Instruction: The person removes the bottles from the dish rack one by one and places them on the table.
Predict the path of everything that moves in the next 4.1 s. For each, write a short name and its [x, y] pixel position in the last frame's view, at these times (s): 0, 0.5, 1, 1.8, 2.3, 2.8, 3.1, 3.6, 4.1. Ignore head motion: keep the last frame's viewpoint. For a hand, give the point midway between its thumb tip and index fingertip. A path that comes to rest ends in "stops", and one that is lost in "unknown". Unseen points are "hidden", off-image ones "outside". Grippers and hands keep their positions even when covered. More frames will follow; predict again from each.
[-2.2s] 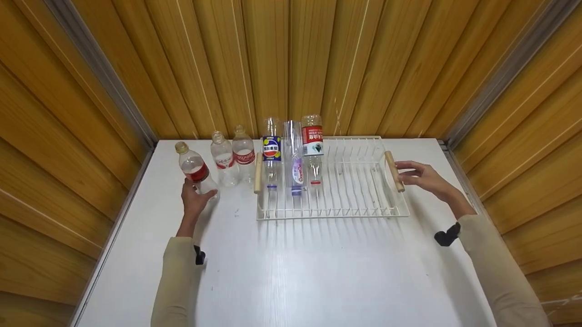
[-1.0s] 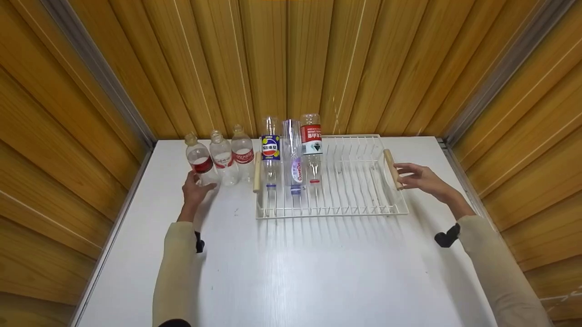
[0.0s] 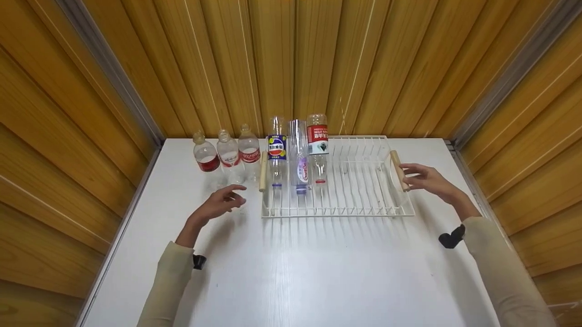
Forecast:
clear bottle with red and white mountain label: [318, 150] [318, 150] [318, 150] [318, 150] [319, 149] [329, 145] [340, 136] [338, 134] [335, 156]
left hand: [250, 198] [270, 193] stops
right hand: [406, 177] [410, 176] [400, 151] [331, 166] [329, 160] [342, 153] [355, 145] [361, 147] [363, 164]

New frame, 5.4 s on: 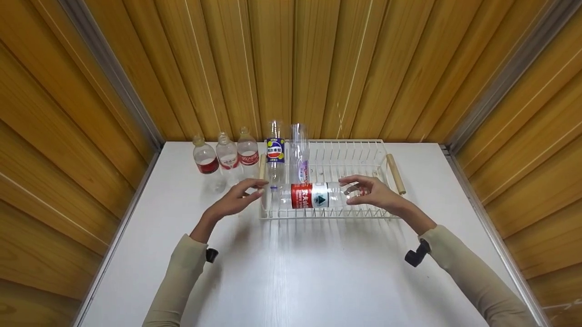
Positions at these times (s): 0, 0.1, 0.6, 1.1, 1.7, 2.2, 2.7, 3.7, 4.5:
clear bottle with red and white mountain label: [318, 195] [317, 196] [314, 198] [313, 199] [282, 170] [205, 146] [173, 164] [187, 177] [190, 175]
left hand: [271, 191] [275, 190] [289, 202] [292, 204] [263, 186] [217, 172] [196, 180] [197, 193] [195, 191]
right hand: [348, 195] [347, 196] [345, 198] [345, 197] [380, 175] [409, 168] [407, 174] [404, 180] [403, 181]

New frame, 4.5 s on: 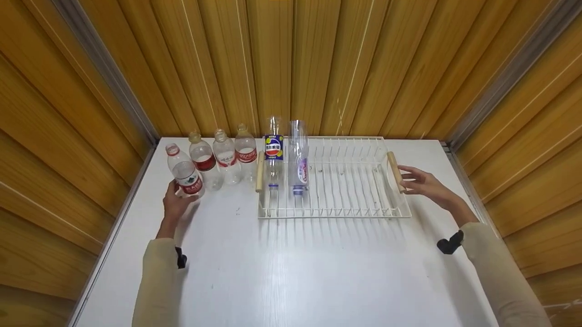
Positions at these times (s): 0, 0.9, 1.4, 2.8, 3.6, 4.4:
clear bottle with purple label: [298, 158] [298, 158] [298, 158] [298, 158] [298, 156] [316, 146]
left hand: [191, 189] [225, 205] [264, 193] stops
right hand: [405, 178] [406, 178] [407, 181] [323, 161] [306, 170] [331, 150]

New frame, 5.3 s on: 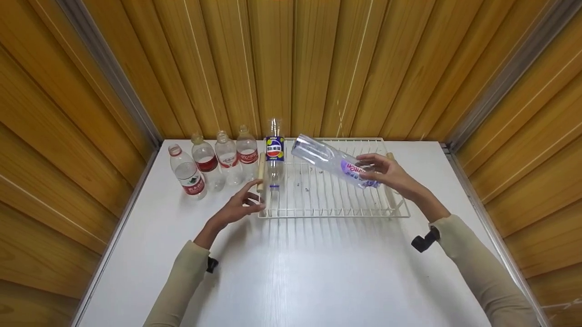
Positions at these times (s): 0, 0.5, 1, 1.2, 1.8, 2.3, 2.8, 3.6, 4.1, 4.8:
clear bottle with purple label: [334, 162] [326, 183] [318, 188] [317, 194] [320, 199] [311, 199] [270, 183] [161, 196] [156, 192] [164, 183]
left hand: [268, 196] [269, 196] [274, 190] [284, 196] [298, 207] [290, 208] [251, 201] [174, 212] [168, 202] [174, 198]
right hand: [364, 170] [356, 180] [354, 184] [350, 188] [347, 192] [362, 180] [401, 168] [407, 175] [406, 180] [406, 183]

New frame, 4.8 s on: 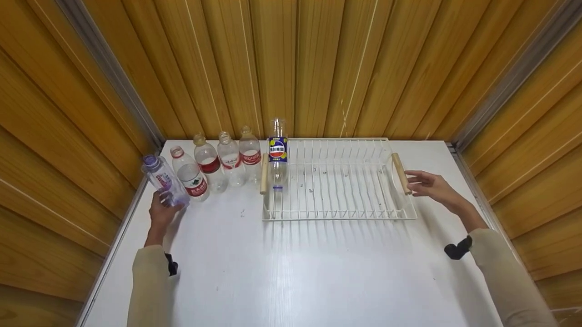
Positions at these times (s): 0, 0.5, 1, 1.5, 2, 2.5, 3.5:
left hand: [177, 200] [174, 202] [180, 223] [227, 211] [263, 187] [270, 190] [271, 191]
right hand: [412, 183] [411, 182] [412, 183] [412, 182] [412, 182] [411, 182] [353, 150]

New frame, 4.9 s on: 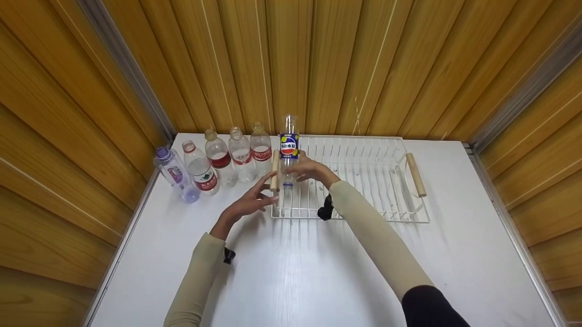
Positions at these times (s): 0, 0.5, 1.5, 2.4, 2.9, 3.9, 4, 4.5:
clear Pepsi bottle with blue label: [289, 151] [302, 146] [342, 165] [337, 187] [331, 195] [319, 193] [315, 191] [280, 169]
left hand: [281, 187] [281, 187] [282, 188] [295, 184] [307, 199] [298, 199] [293, 198] [262, 181]
right hand: [296, 164] [314, 156] [373, 164] [368, 186] [363, 194] [384, 187] [392, 184] [425, 174]

